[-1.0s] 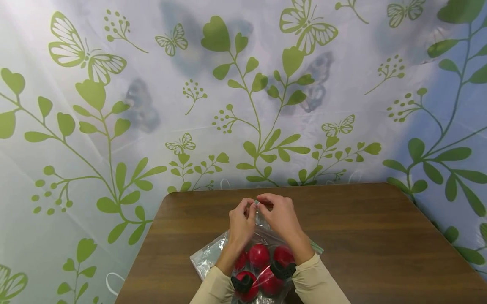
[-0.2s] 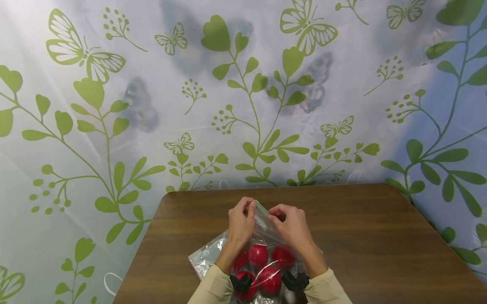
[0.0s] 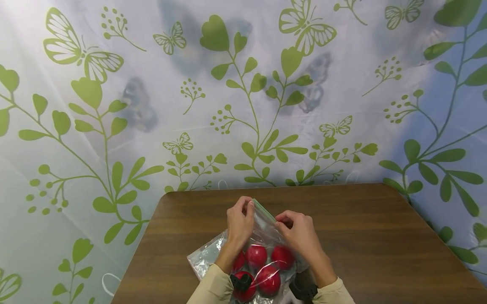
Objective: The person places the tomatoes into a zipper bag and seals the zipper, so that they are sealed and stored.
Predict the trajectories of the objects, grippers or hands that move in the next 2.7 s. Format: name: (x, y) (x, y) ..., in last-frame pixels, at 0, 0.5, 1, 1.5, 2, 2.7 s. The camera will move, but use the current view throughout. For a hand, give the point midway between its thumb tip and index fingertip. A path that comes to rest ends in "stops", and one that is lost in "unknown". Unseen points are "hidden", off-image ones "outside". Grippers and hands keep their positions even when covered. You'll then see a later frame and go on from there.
clear zipper bag of tomatoes: (259, 256) (259, 255) (263, 257) (268, 255) (272, 252) (272, 250)
left hand: (257, 204) (254, 199) (258, 198) (267, 197) (267, 208) (249, 216)
right hand: (279, 223) (307, 246) (326, 257) (330, 255) (336, 251) (335, 232)

